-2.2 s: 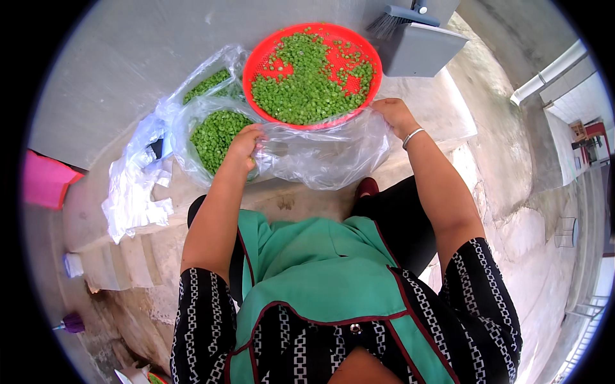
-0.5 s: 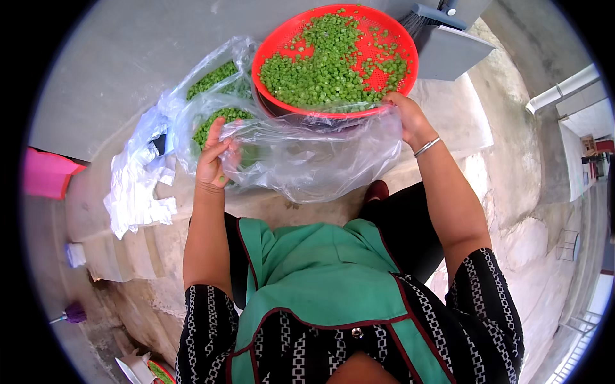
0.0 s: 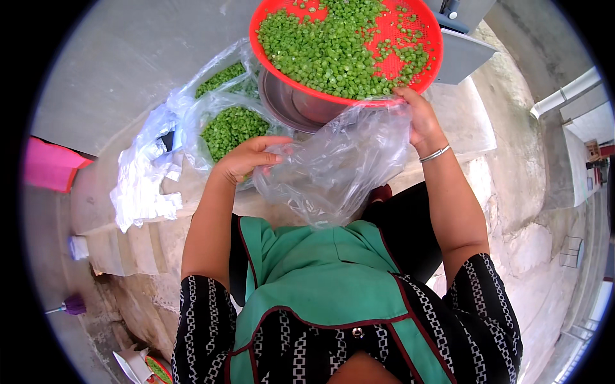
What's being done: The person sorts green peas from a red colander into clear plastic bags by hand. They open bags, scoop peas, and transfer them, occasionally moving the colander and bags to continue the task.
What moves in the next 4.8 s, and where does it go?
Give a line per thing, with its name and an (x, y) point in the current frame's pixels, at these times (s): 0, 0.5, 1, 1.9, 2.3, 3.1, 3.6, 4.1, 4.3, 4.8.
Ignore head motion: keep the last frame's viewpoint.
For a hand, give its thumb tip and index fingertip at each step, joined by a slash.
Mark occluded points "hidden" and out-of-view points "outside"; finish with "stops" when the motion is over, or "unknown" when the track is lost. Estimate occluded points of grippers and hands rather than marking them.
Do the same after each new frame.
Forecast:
red plastic colander: (346, 40) (337, 53) (325, 55) (312, 64) (312, 62) (328, 66) (340, 65) outside outside outside
clear plastic bag: (336, 165) (336, 155) (336, 149) (320, 162) (331, 153) (314, 137) (325, 122) (347, 79) (344, 63) (331, 54)
left hand: (280, 157)/(290, 142) (242, 66)/(266, 73) (247, 96)/(250, 97) (248, 107)/(255, 101) (248, 110)/(250, 107) (233, 79)/(240, 76) (223, 42)/(227, 36) (219, 17)/(227, 4) (222, 8)/outside (211, 12)/outside
right hand: (398, 87)/(393, 91) (402, 99)/(393, 96) (401, 91)/(391, 85) (396, 140)/(408, 134) (420, 101)/(409, 90) (411, 69)/(403, 74) (429, 54)/(432, 65) outside outside outside

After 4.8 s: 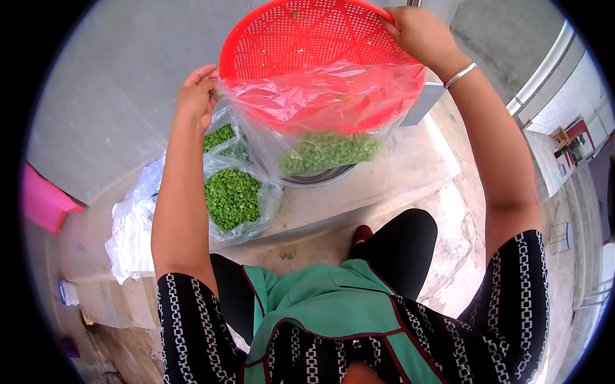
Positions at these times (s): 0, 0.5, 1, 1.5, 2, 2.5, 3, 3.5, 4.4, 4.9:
red plastic colander: (323, 64) (304, 57) (133, 150) (131, 203) (128, 201) (132, 220) (136, 209) (127, 188) (131, 123) (104, 165)
clear plastic bag: (319, 125) (302, 109) (140, 204) (123, 251) (115, 254) (115, 254) (131, 248) (149, 238) (161, 220) (178, 231)
left hand: (213, 79)/(215, 66) (179, 65)/(178, 53) (53, 189)/(50, 182) (111, 257)/(106, 252) (100, 287)/(102, 281) (99, 250)/(103, 236) (102, 244)/(112, 239) (110, 256)/(107, 252) (112, 237)/(107, 233) (111, 219)/(111, 211)
right hand: (381, 29)/(379, 22) (382, 7)/(386, 5) (131, 37)/(139, 32) (152, 152)/(139, 150) (147, 148)/(130, 150) (133, 167)/(120, 170) (141, 152)/(125, 157) (146, 123)/(136, 121) (172, 51)/(171, 45) (156, 109)/(154, 106)

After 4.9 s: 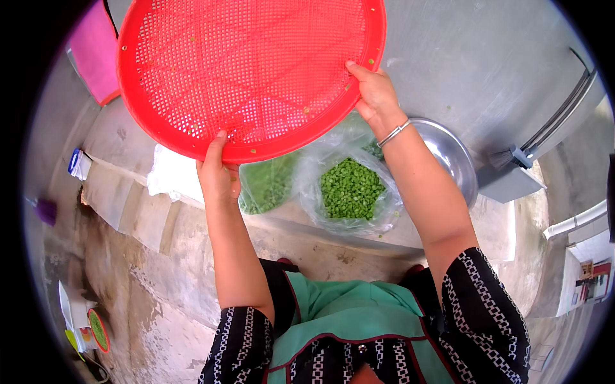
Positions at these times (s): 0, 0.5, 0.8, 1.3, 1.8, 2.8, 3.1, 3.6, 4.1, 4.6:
red plastic colander: (252, 65) (248, 79) (290, 79) (372, 102) (515, 269) (514, 260) (450, 158) (431, 167) (435, 159) (435, 159)
left hand: (221, 130)/(220, 120) (213, 144)/(200, 127) (248, 140)/(233, 119) (325, 144)/(323, 126) (510, 240)/(527, 238) (499, 228)/(510, 219) (419, 190)/(418, 182) (403, 174)/(384, 155) (373, 205)/(375, 197) (310, 209)/(291, 200)
right hand: (351, 58)/(345, 52) (367, 159)/(364, 152) (386, 141)/(378, 128) (411, 200)/(404, 188) (542, 312)/(542, 299) (551, 297)/(548, 281) (519, 198)/(513, 197) (470, 181)/(467, 175) (417, 181)/(409, 171) (382, 219)/(395, 216)

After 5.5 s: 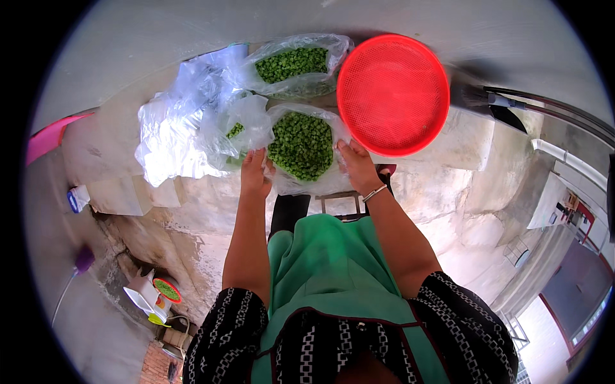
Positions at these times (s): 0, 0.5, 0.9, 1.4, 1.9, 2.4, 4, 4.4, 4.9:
clear bag of green peas: (302, 147) (427, 184) (565, 245) (570, 286) (557, 284) (564, 246) (557, 181) stops
left hand: (260, 145)/(263, 148) (333, 130)/(329, 144) (574, 187)/(571, 194) (580, 263)/(578, 263) (565, 265)/(563, 265) (568, 230)/(566, 231) (544, 239)/(542, 236) (539, 274)/(539, 270) (531, 291)/(531, 288)
right hand: (341, 142)/(336, 145) (465, 218)/(452, 222) (553, 275)/(550, 272) (552, 313)/(553, 311) (550, 302)/(550, 301) (563, 258)/(562, 258) (553, 228)/(552, 227) (556, 250)/(555, 252) (550, 267)/(549, 269)

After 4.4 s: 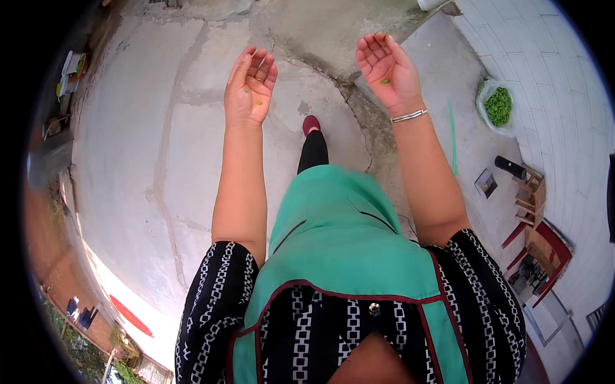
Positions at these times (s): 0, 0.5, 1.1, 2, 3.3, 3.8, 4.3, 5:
left hand: (246, 57)/(252, 49) (190, 108)/(194, 94) (95, 34)/(100, 28) unknown
right hand: (389, 41)/(378, 39) (332, 75)/(318, 75) outside unknown

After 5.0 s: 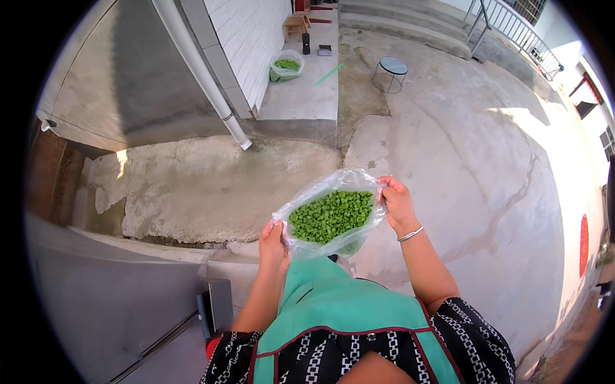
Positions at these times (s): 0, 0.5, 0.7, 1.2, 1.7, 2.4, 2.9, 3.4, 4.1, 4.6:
clear bag of green peas: (330, 216) (312, 97) (290, 76) (277, 81) (282, 88) hidden hidden hidden hidden hidden
left hand: (279, 222)/(284, 219) (289, 130)/(291, 129) (272, 106)/(274, 105) (269, 108)/(269, 109) (317, 153)/(318, 152) (433, 347)/(429, 350) (479, 366)/(477, 368) outside outside outside
right hand: (382, 189)/(377, 182) (339, 92)/(335, 91) (305, 66)/(300, 66) (278, 76)/(273, 74) (314, 129)/(310, 133) (379, 359)/(381, 361) outside outside outside outside

